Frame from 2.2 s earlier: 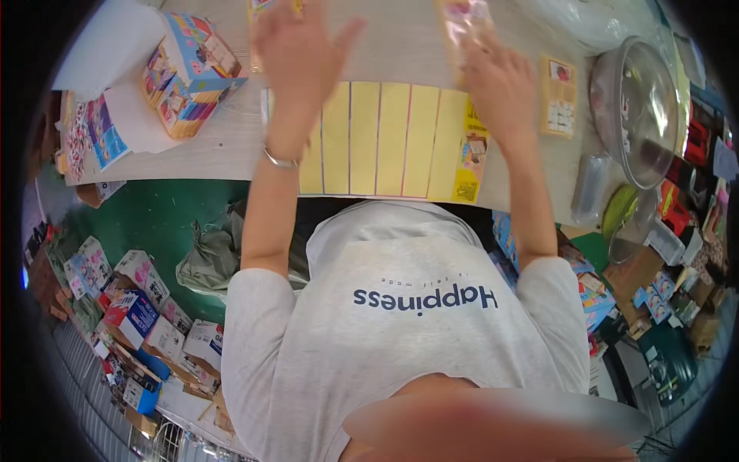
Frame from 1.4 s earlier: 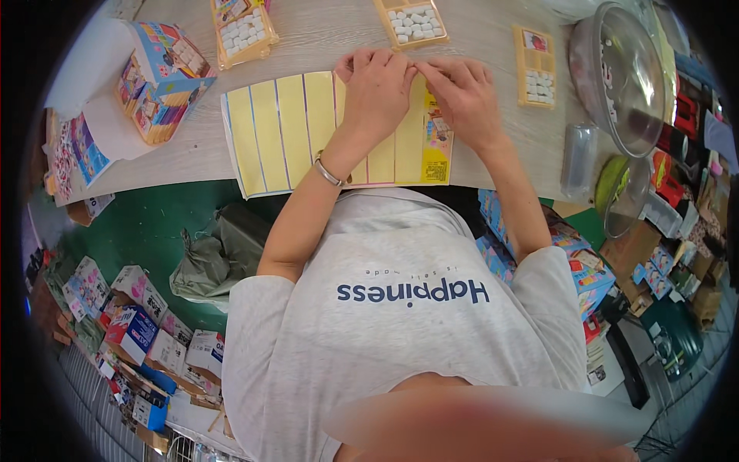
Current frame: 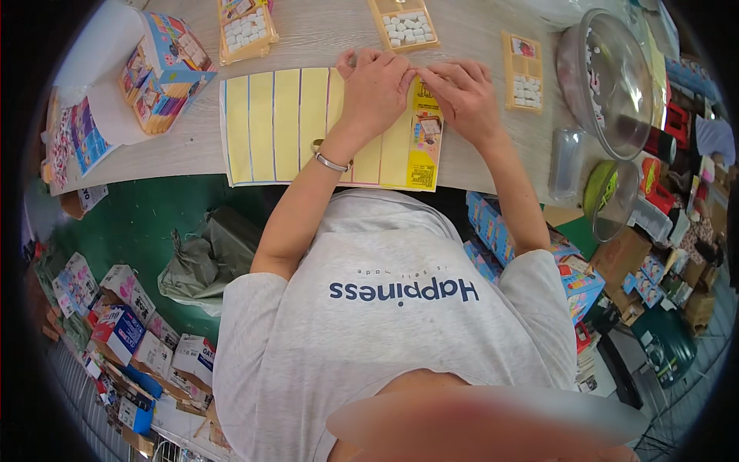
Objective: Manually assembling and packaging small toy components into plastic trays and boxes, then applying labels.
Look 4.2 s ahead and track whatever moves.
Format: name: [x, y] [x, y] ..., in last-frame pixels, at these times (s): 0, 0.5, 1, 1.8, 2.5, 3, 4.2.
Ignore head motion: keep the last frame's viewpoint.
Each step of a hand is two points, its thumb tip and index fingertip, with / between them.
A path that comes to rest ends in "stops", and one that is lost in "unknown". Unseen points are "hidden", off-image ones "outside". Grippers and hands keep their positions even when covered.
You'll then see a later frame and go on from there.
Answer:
yellow label backing sheet: [331, 127] [331, 128] [342, 134] [349, 148] [352, 146] [326, 139] [314, 109]
yellow label strip: [426, 133] [427, 133] [440, 126] [421, 80] [440, 118] [444, 158] outside
left hand: [412, 72]/[406, 72] [411, 72]/[406, 72] [412, 77]/[409, 74] [399, 86]/[403, 83] [401, 81]/[404, 80] [404, 78]/[396, 70] [383, 3]/[370, 17]
right hand: [434, 86]/[425, 71] [437, 86]/[426, 73] [435, 87]/[435, 76] [403, 92]/[410, 71] [430, 82]/[424, 66] [503, 192]/[500, 187] outside

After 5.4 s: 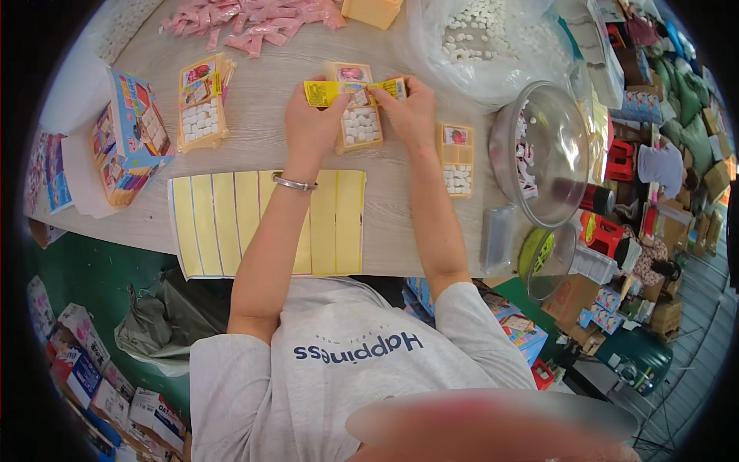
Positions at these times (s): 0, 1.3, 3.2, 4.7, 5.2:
yellow label backing sheet: [268, 223] [268, 223] [268, 223] [330, 242] [155, 243]
yellow label strip: [356, 92] [302, 281] [217, 71] hidden [198, 84]
filled orange toy tray: [356, 107] [310, 277] [217, 82] [205, 95] [205, 95]
filled orange toy tray: [456, 159] [456, 159] [385, 100] [314, 97] [314, 97]
left hand: [344, 94]/[326, 83] [300, 282]/[299, 280] [235, 96]/[180, 72] [304, 237]/[308, 213] [139, 261]/[143, 255]
right hand: [378, 90]/[391, 82] [367, 275]/[352, 272] [371, 140]/[388, 109] [316, 178]/[306, 174] [319, 207]/[319, 204]

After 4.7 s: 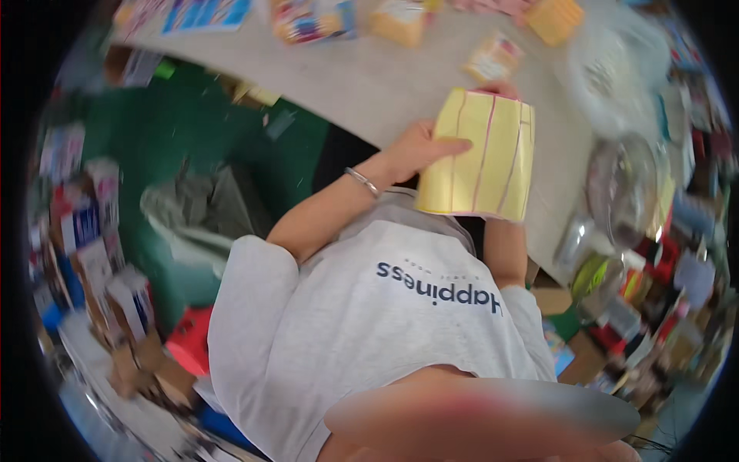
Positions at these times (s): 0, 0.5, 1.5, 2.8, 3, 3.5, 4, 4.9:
yellow label backing sheet: [479, 156] [243, 118] hidden hidden hidden hidden hidden hidden
multicoloured label sheet: [206, 12] [206, 12] [206, 12] outside outside outside hidden [499, 14]
left hand: [457, 143]/[458, 134] [221, 127]/[227, 125] [170, 21]/[157, 26] outside outside outside unknown
right hand: [505, 98]/[488, 96] [460, 138]/[461, 137] [458, 148]/[459, 147] [449, 151]/[454, 147] [451, 151]/[457, 147] [451, 150]/[457, 146] [448, 143]/[454, 140] [638, 114]/[645, 90]

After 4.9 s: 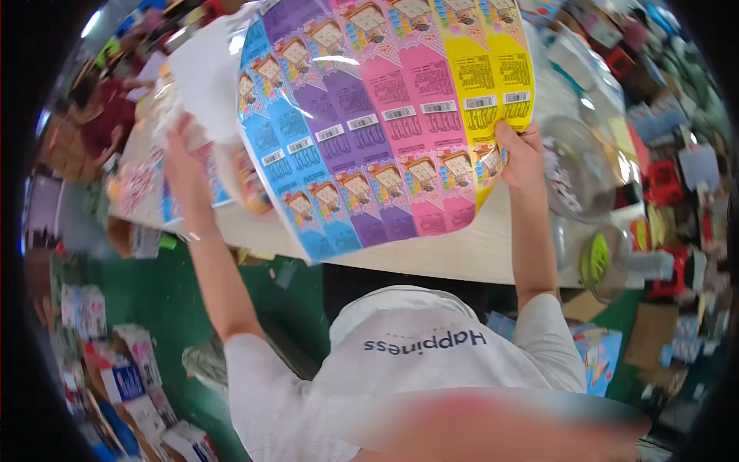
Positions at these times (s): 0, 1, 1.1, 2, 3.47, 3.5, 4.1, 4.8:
multicoloured label sheet: [381, 121] [421, 135] [421, 142] [428, 153] [430, 258] [429, 258] [432, 249] [421, 245]
blue label strip: [298, 210] [327, 177] [328, 175] [327, 181] [370, 244] [369, 244] [378, 250] [377, 245]
left hand: [181, 135]/[196, 122] [304, 139]/[299, 120] [302, 139]/[294, 118] [308, 153]/[287, 121] [440, 222]/[433, 215] [441, 224]/[434, 217] [375, 221]/[371, 221] [366, 211]/[370, 212]
right hand: [491, 126]/[482, 103] [507, 149]/[510, 115] [506, 151]/[507, 118] [516, 151]/[521, 119] [497, 213]/[497, 210] [497, 211]/[497, 207] [452, 209]/[453, 207] [385, 218]/[376, 211]

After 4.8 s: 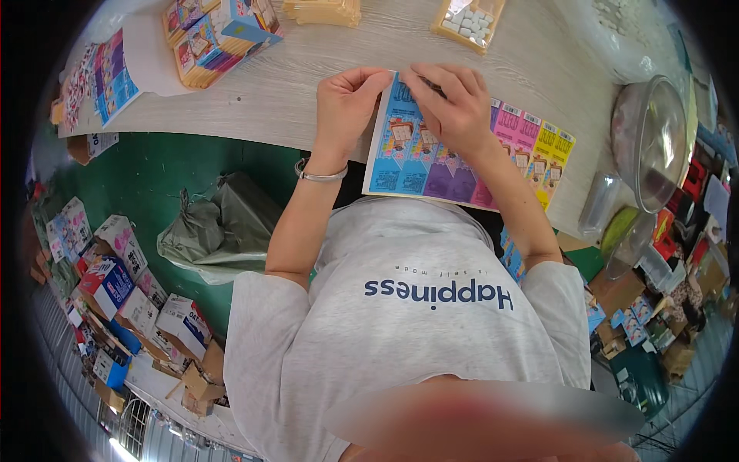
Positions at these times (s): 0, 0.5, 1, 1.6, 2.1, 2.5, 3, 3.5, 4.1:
filled orange toy tray: [470, 16] [470, 16] [470, 16] [470, 16] [475, 11] [489, 12] [522, 63] [479, 153] [477, 198]
multicoloured label sheet: [464, 150] [469, 133] stops
blue label strip: [396, 133] [467, 316] [474, 5] [479, 3] [481, 5] [487, 9] [515, 64] [558, 170] [482, 189]
left hand: [388, 74]/[394, 75] [385, 63]/[381, 53] outside outside outside [479, 7]/outside [449, 42]/[424, 25] [468, 138]/[485, 120] [466, 195]/[474, 191]
right hand: [417, 90]/[406, 79] [524, 289]/[528, 285] [522, 22]/[534, 17] [510, 15]/[523, 17] [497, 15]/[523, 21] [525, 23]/[539, 27] [525, 82]/[530, 67] [517, 153]/[519, 131] [481, 193]/[481, 158]

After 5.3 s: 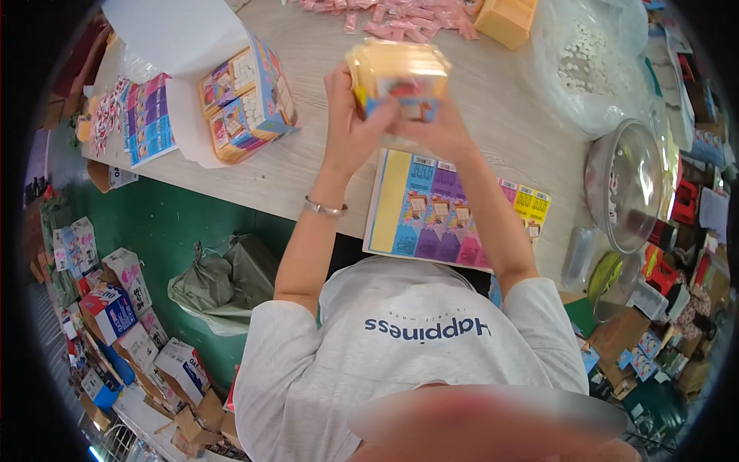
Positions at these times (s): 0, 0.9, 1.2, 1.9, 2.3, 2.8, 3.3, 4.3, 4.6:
filled orange toy tray: [406, 92] [281, 74] [200, 67] [223, 59] hidden hidden hidden hidden hidden
stack of labelled toy trays: [397, 79] [283, 81] [209, 77] [232, 66] [231, 63] [242, 45] [240, 54] [219, 59] [219, 59]
blue label strip: [406, 109] [276, 72] hidden hidden hidden hidden hidden hidden hidden
blue display box with white lid: [242, 102] [242, 102] [239, 107] [251, 95] [257, 94] [245, 87] [249, 94] [245, 85] [245, 85]
empty orange plastic tray: hidden hidden hidden hidden hidden hidden [514, 1] [502, 124] [509, 107]
left hand: [390, 99]/[362, 61] [212, 86]/[229, 61] [152, 101]/[171, 94] [180, 86]/[190, 86] [230, 68]/[213, 40] [236, 65]/[234, 21] [229, 79]/[224, 39] outside outside
right hand: [383, 125]/[396, 72] [314, 71]/[317, 39] [179, 66]/[189, 45] [221, 55]/[230, 30] [227, 55]/[245, 39] [280, 90]/[293, 82] [327, 67]/[331, 53] [492, 162]/[494, 159] [507, 132]/[508, 125]

